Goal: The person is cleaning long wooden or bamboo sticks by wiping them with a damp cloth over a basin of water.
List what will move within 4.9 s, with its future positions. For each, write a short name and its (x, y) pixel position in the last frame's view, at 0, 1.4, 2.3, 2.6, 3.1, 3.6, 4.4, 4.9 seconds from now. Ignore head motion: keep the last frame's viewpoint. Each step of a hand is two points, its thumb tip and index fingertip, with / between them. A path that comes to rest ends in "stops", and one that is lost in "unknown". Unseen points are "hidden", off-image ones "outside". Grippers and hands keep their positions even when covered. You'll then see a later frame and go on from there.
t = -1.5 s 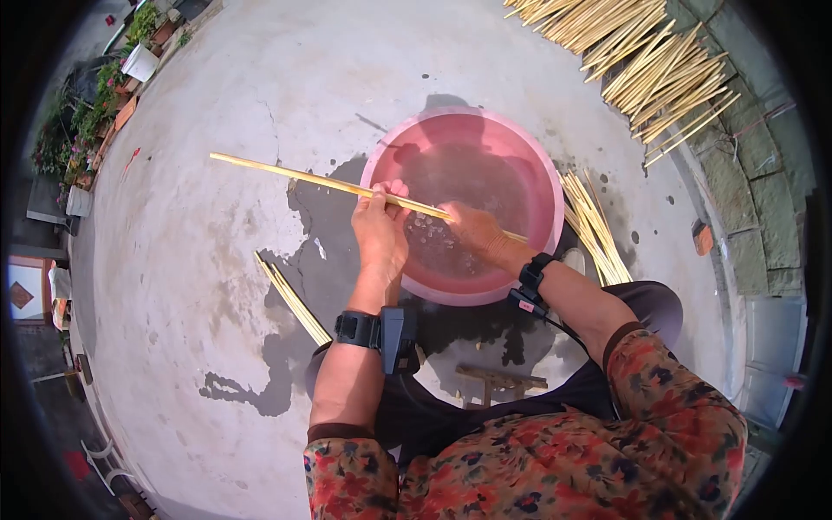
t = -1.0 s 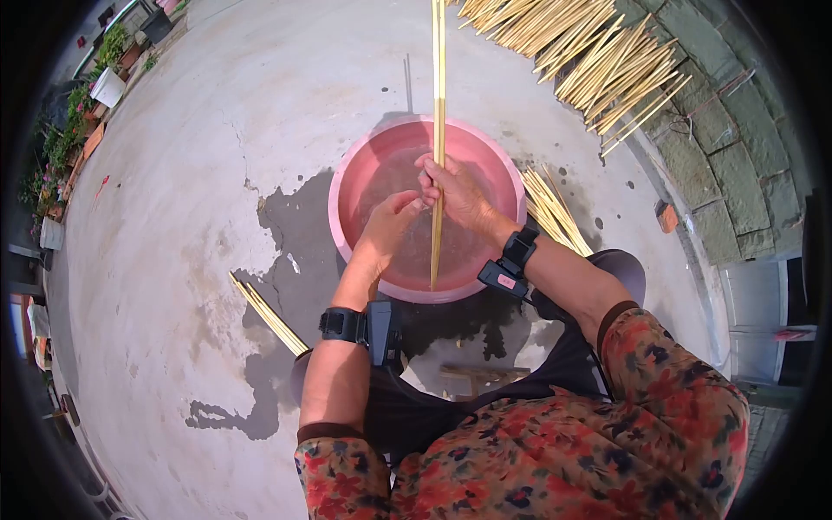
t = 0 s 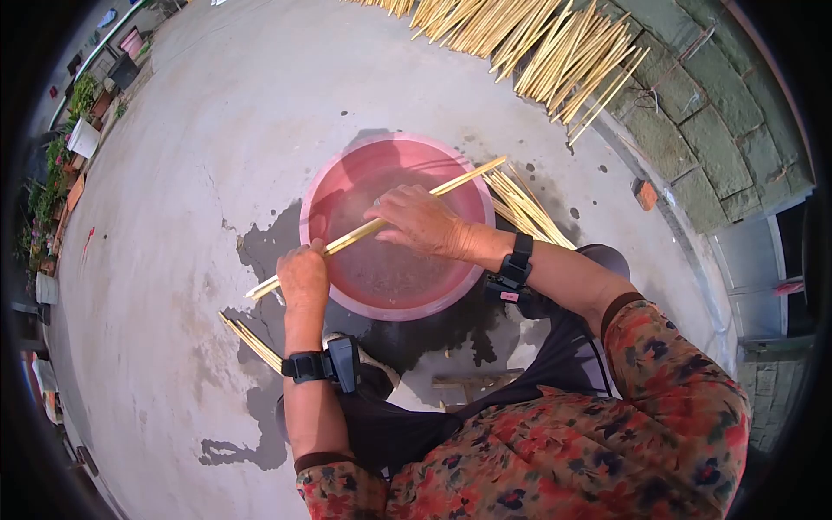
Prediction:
pair of long bamboo sticks: (377, 225) (288, 261) (311, 243) (293, 228) (317, 238) (300, 238) stops
left hand: (321, 249)/(317, 255) (212, 241)/(235, 236) (275, 223)/(287, 218) (282, 209)/(294, 196) (256, 211)/(264, 201) (239, 215)/(248, 193) (249, 211)/(258, 196) (248, 209)/(259, 194)
right hand: (384, 228)/(375, 207) (390, 262)/(394, 254) (413, 217)/(406, 226) (302, 224)/(293, 221) (362, 244)/(356, 233) (303, 242)/(305, 240) (306, 240)/(309, 247) (301, 245)/(310, 249)

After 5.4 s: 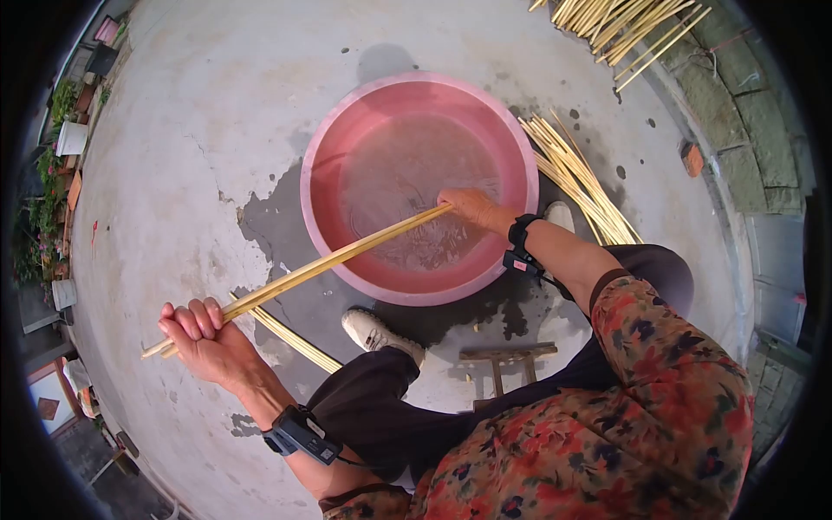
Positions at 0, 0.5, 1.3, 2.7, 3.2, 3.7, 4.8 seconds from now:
pair of long bamboo sticks: (309, 270) (304, 229) (335, 243) (604, 206) hidden hidden hidden
pair of long bamboo sticks: hidden hidden hidden hidden hidden (309, 346) (272, 341)
left hand: (159, 320)/(171, 310) (175, 300)/(189, 284) (190, 299)/(199, 280) (270, 404)/(274, 400) (319, 390)/(320, 389) (353, 379)/(348, 381) (318, 390)/(322, 387)
right hand: (447, 203)/(444, 202) (445, 186)/(436, 197) (422, 201)/(421, 177) (612, 204)/(609, 200) (611, 187)/(604, 176) (433, 304)/(405, 292) (445, 308)/(428, 297)

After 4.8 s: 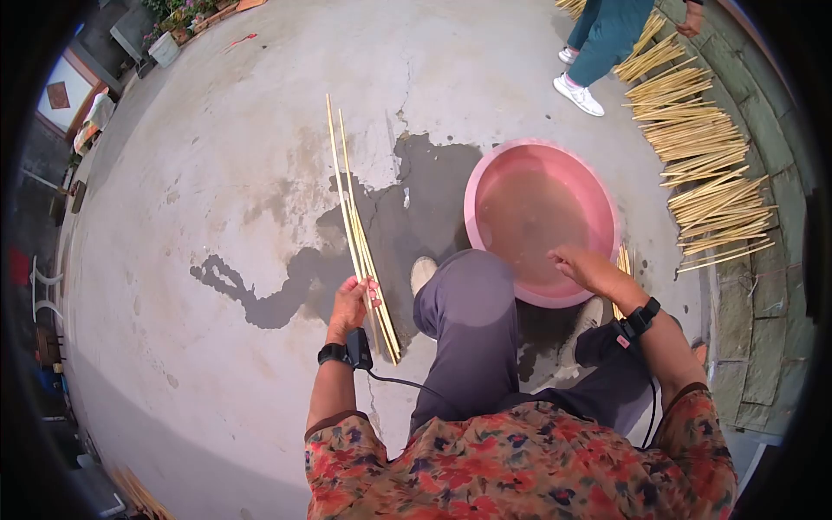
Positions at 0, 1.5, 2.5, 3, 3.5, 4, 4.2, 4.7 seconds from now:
pair of long bamboo sticks: (351, 221) (467, 165) (468, 160) (446, 170) (483, 175) (452, 172) (458, 172) (498, 177)
left hand: (365, 281)/(369, 282) (487, 103)/(498, 115) (501, 106)/(510, 120) (518, 150)/(518, 158) (530, 152)/(539, 159) (512, 137)/(519, 147) (503, 122)/(512, 134) (521, 124)/(532, 136)
right hand: (564, 269)/(557, 257) (611, 257)/(609, 258) (582, 253)/(578, 254) (587, 241)/(583, 240) (554, 175)/(550, 169) (553, 240)/(553, 234) (563, 247)/(562, 241) (546, 197)/(548, 188)

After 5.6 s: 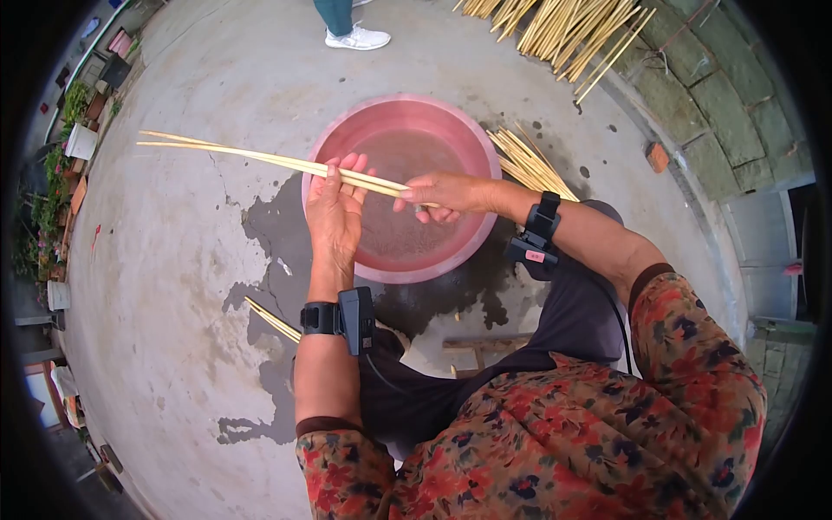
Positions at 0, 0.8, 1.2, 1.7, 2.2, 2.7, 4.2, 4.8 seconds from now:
pair of long bamboo sticks: (299, 165) (286, 167) (258, 200) (313, 179) (406, 52) (494, 152) (464, 83) (481, 134)
left hand: (325, 163)/(335, 157) (321, 175)/(327, 164) (273, 193)/(286, 187) (309, 166)/(325, 166) (415, 196)/(413, 183) (381, 215)/(376, 208) (420, 199)/(428, 218) (388, 234)/(382, 240)
right hand: (405, 193)/(405, 209) (397, 203)/(392, 218) (381, 222)/(385, 234) (391, 221)/(389, 233) (394, 107)/(381, 119) (403, 198)/(394, 180) (450, 117)/(427, 124) (574, 50)/(564, 45)

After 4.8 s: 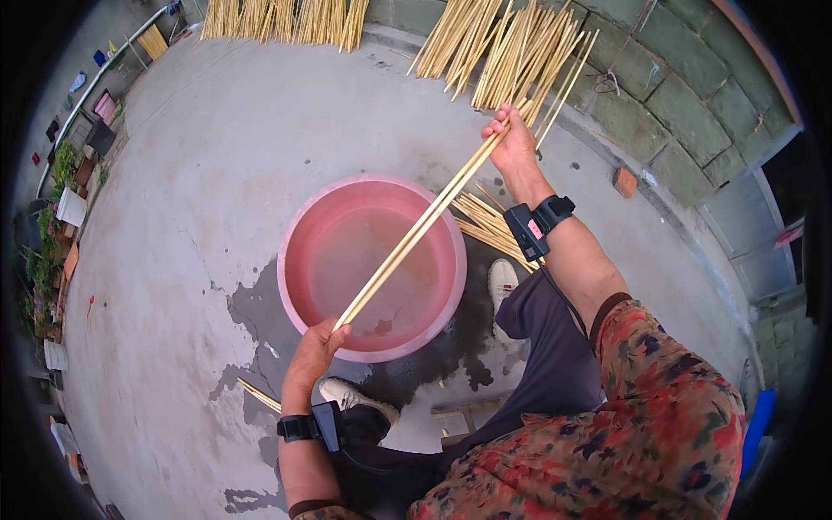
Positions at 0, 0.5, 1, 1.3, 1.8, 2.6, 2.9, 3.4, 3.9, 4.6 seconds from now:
pair of long bamboo sticks: (426, 218) (352, 262) (341, 245) (298, 297) (267, 325) (271, 281) (280, 283) (271, 316) (280, 307) (295, 315)
left hand: (352, 325)/(348, 329) (298, 315)/(290, 315) (270, 298)/(249, 282) (211, 313)/(223, 306) (193, 325)/(205, 321) (236, 275)/(248, 272) (240, 271)/(256, 274) (178, 329)/(193, 331) (244, 293)/(255, 289) (186, 340)/(193, 333)
right hand: (513, 106)/(502, 104) (379, 277)/(368, 257) (359, 251)/(365, 242) (300, 298)/(301, 293) (417, 242)/(417, 242) (324, 285)/(311, 265) (286, 290)/(281, 277) (417, 263)/(415, 261) (314, 278)/(313, 286) (367, 290)/(358, 285)

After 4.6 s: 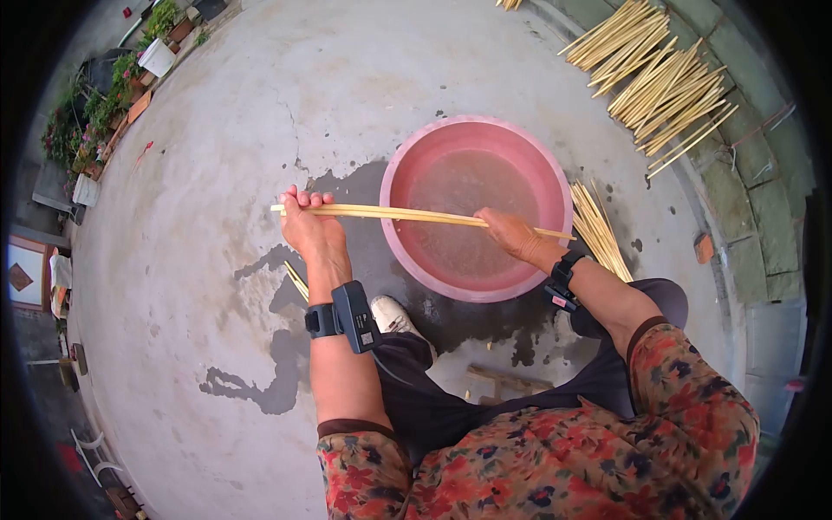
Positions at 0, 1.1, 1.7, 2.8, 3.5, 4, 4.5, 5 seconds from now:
pair of long bamboo sticks: (416, 214) (554, 162) (585, 147) (619, 278) hidden hidden hidden hidden
small bunch of thin bamboo sticks: (299, 283) (299, 283) (299, 283) (299, 283) (299, 283) (341, 323) (340, 324) (312, 309)
left hand: (280, 193)/(294, 188) (355, 185)/(364, 179) (432, 191)/(440, 193) (241, 306)/(239, 297) (326, 373)/(321, 374) (375, 360)/(367, 365) (375, 364)/(373, 362) (343, 340)/(345, 335)
right hand: (486, 224)/(479, 216) (561, 149)/(546, 152) (582, 146)/(568, 149) (627, 290)/(625, 287) (652, 258)/(651, 250) (583, 213)/(574, 198) (522, 268)/(518, 259) (524, 270)/(520, 259)

